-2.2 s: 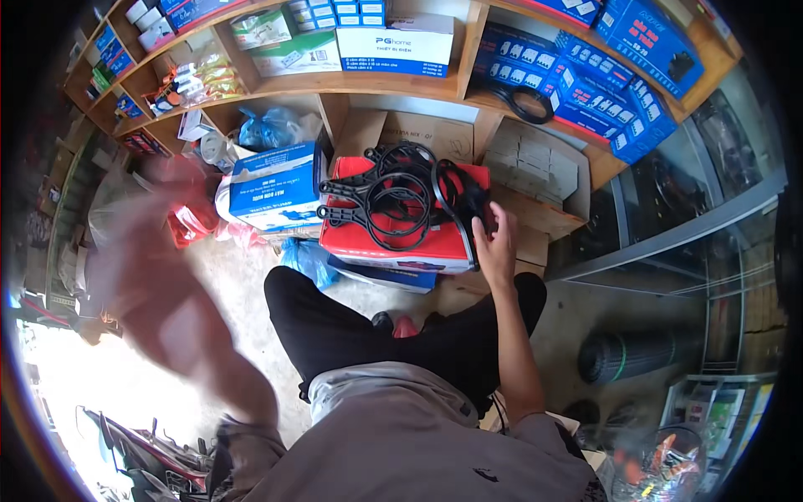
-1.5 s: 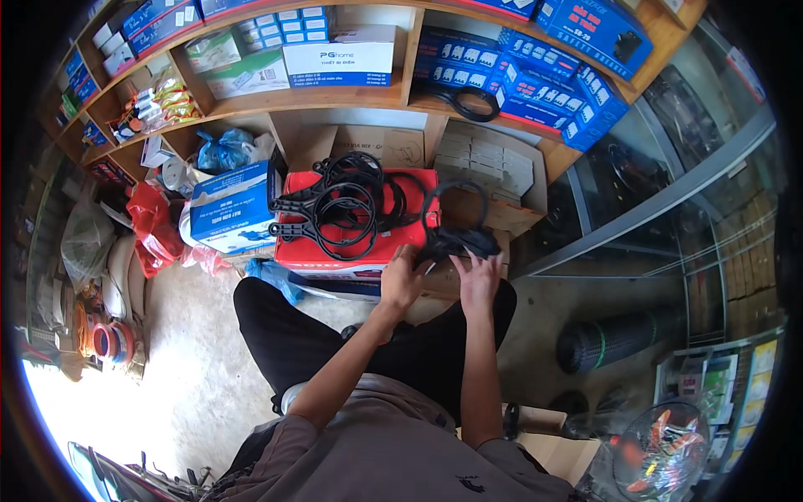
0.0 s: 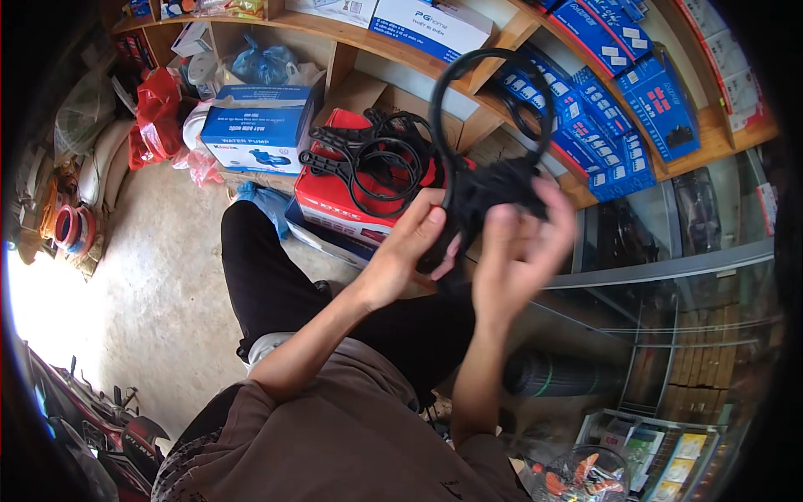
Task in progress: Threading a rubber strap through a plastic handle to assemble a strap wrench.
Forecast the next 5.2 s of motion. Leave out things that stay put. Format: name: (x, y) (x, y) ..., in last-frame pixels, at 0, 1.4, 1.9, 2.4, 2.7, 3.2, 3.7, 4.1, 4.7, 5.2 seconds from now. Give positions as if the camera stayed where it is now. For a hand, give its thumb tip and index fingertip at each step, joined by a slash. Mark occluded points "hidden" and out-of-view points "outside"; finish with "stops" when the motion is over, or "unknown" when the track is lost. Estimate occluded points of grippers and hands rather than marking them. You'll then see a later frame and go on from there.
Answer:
black plastic ring wrench: (462, 182) (426, 174) (412, 148) (428, 165) (427, 162) (419, 165) (422, 165) (382, 153) (383, 158) (419, 174)
black cloth: (499, 191) (469, 243) (462, 232) (470, 213) (441, 218) (459, 199) (475, 200) (434, 211) (463, 246) (466, 210)
left hand: (439, 209)/(460, 207) (462, 237)/(457, 215) (390, 169)/(429, 193) (392, 178)/(409, 203) (397, 180)/(413, 198) (390, 184)/(421, 183) (375, 169)/(419, 187) (418, 197)/(421, 190) (395, 182)/(423, 201) (380, 168)/(416, 234)
right hand: (497, 207)/(550, 181) (458, 249)/(468, 218) (458, 229)/(459, 210) (454, 197)/(471, 170) (427, 201)/(437, 178) (442, 183)/(454, 183) (483, 173)/(477, 177) (423, 216)/(451, 181) (448, 229)/(457, 213) (451, 200)/(452, 176)

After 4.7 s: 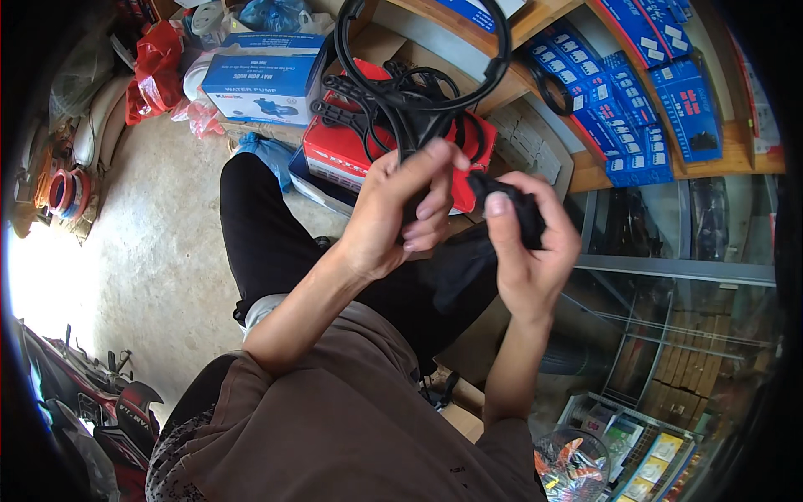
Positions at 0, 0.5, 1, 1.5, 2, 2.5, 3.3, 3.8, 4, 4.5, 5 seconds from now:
black plastic ring wrench: (418, 110) (455, 134) (448, 134) (450, 136) (458, 141) (462, 148) (499, 123) (494, 125) (504, 115) (494, 115) (497, 122)
black cloth: (502, 220) (509, 180) (477, 192) (489, 167) (523, 192) (483, 209) (512, 191) (497, 186) (491, 188) (491, 184) (530, 221)
left hand: (433, 139)/(461, 163) (415, 121)/(449, 200) (424, 140)/(441, 177) (430, 140)/(464, 174) (420, 138)/(456, 208) (440, 150)/(466, 175) (460, 127)/(499, 148) (469, 135)/(492, 165) (481, 117)/(486, 152) (470, 113)/(491, 140) (460, 115)/(493, 149)
right hand: (487, 198)/(498, 182) (492, 166)/(499, 140) (459, 181)/(465, 152) (477, 156)/(484, 135) (509, 168)/(522, 158) (463, 203)/(467, 178) (493, 181)/(510, 151) (493, 187)/(503, 150) (488, 184)/(497, 147) (484, 173)/(494, 147) (548, 192)/(536, 173)

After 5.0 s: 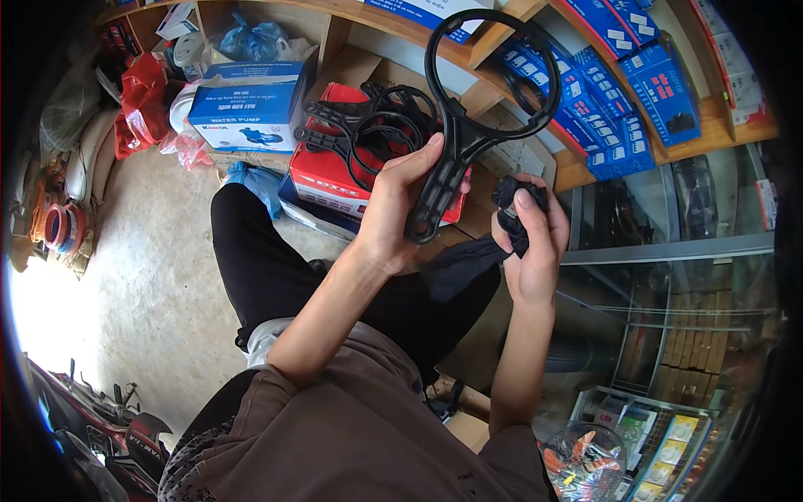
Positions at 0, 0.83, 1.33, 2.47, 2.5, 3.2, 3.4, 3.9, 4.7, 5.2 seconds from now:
black plastic ring wrench: (467, 134) (455, 150) (461, 149) (540, 228) (545, 229) (502, 208) (487, 199) (478, 202) (462, 184) (462, 160)
black cloth: (508, 223) (489, 214) (552, 228) (546, 302) (538, 304) (507, 276) (504, 272) (489, 269) (497, 260) (511, 243)
left hand: (431, 131)/(466, 160) (471, 192)/(469, 188) (485, 195)/(496, 171) (524, 285)/(512, 258) (533, 286)/(522, 260) (503, 275)/(495, 241) (497, 264)/(488, 230) (491, 265)/(479, 235) (475, 210)/(467, 223) (432, 166)/(470, 192)
right hand: (522, 194)/(510, 178) (518, 191)/(498, 187) (591, 225)/(587, 221) (580, 329)/(630, 309) (507, 339)/(598, 306) (483, 268)/(503, 250) (497, 262)/(503, 247) (491, 257)/(496, 238) (485, 246)/(494, 234) (490, 228)/(503, 213)

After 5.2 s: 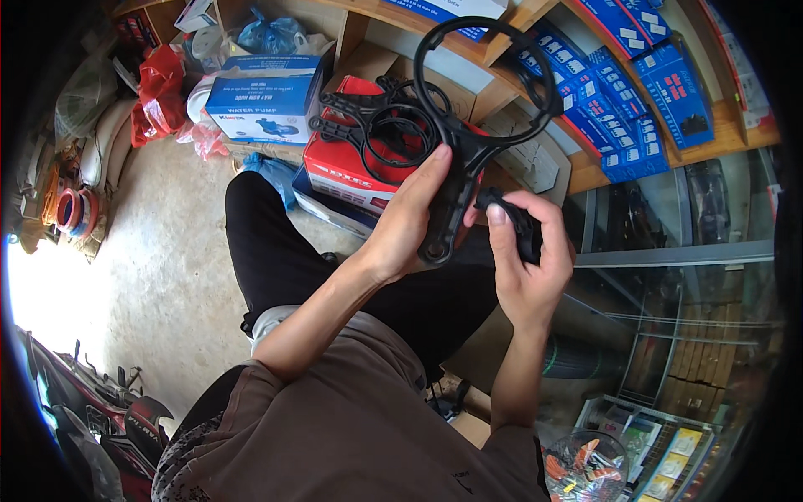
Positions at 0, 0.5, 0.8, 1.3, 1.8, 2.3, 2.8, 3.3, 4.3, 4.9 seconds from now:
black plastic ring wrench: (469, 144) (467, 150) (471, 162) (481, 139) (470, 128) (459, 125) (485, 160) (496, 166) (502, 120) (504, 139)
black cloth: (517, 227) (492, 220) (480, 236) (496, 207) (512, 219) (530, 205) (461, 223) (489, 211) (527, 225) (526, 230)
left hand: (439, 149)/(477, 176) (444, 156)/(477, 194) (453, 162)/(469, 199) (461, 147)/(482, 174) (448, 126)/(475, 157) (426, 132)/(459, 158) (469, 141)/(476, 181) (483, 143)/(486, 180) (476, 99)/(492, 142) (456, 108)/(500, 152)
right hand: (496, 211)/(510, 196) (483, 203)/(489, 180) (468, 231)/(465, 199) (478, 196)/(488, 169) (510, 182)/(499, 173) (522, 179)/(523, 175) (480, 217)/(471, 179) (481, 208)/(480, 179) (531, 191)/(520, 188) (538, 186)/(531, 190)

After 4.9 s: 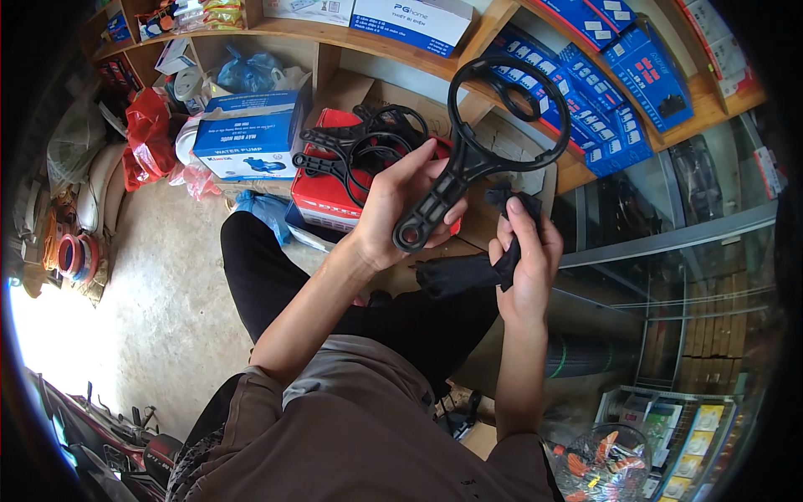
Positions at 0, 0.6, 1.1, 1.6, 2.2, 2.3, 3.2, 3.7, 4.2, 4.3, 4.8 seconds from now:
black plastic ring wrench: (474, 161) (480, 176) (477, 185) (475, 191) (476, 191) (479, 189) (446, 159) (448, 174) (459, 193) (465, 189) (469, 206)
black cloth: (506, 245) (513, 245) (474, 233) (463, 233) (487, 218) (490, 218) (493, 242) (519, 246) (473, 227) (483, 221) (474, 240)
left hand: (425, 137)/(471, 174) (438, 157)/(480, 195) (456, 177)/(475, 201) (461, 176)/(467, 211) (471, 181)/(463, 220) (473, 177)/(463, 218) (401, 147)/(445, 174) (412, 164)/(444, 201) (436, 196)/(451, 235) (446, 193)/(460, 234) (462, 198)/(458, 247)
right hand: (512, 201)/(507, 205) (514, 222)/(514, 216) (462, 225)/(469, 201) (455, 229)/(459, 201) (478, 204)/(481, 191) (478, 205)/(483, 191) (503, 197)/(498, 208) (544, 208)/(536, 206) (472, 219)/(476, 195) (477, 219)/(479, 192) (474, 235)/(478, 209)

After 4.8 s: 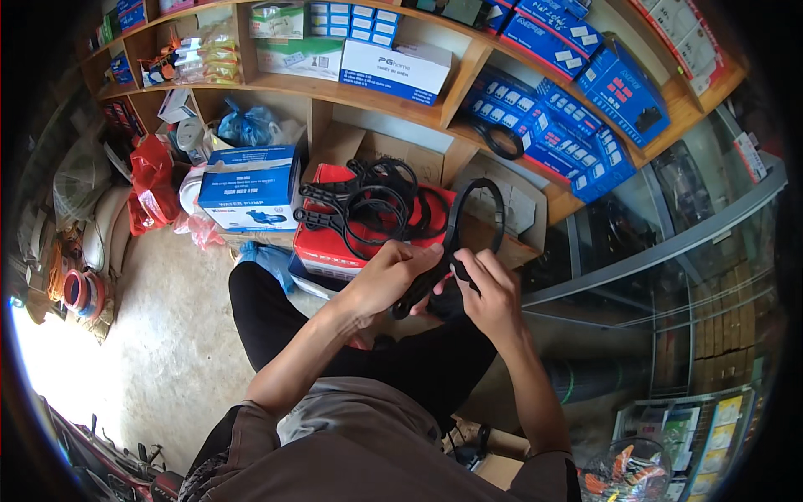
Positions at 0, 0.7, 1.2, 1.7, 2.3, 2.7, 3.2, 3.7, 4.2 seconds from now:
black plastic ring wrench: (450, 248) (418, 233) (417, 225) (428, 228) (429, 241) (423, 242) (427, 244) (422, 241) (422, 239)
black cloth: (459, 279) (457, 282) (471, 281) (475, 284) (473, 290) (455, 293) (467, 289) (496, 269) (445, 268)
left hand: (443, 242)/(444, 287) (434, 244)/(430, 263) (442, 256)/(437, 246) (459, 262)/(453, 254) (451, 272)/(449, 269) (448, 260)/(440, 277) (455, 257)/(445, 281) (393, 225)/(430, 267) (399, 230)/(424, 245)
right hand: (460, 274)/(460, 250) (438, 277)/(444, 262) (458, 269)/(464, 258) (461, 268)/(464, 254) (455, 276)/(457, 257) (447, 284)/(454, 260) (450, 280)/(461, 261) (481, 254)/(493, 235) (441, 262)/(438, 240)

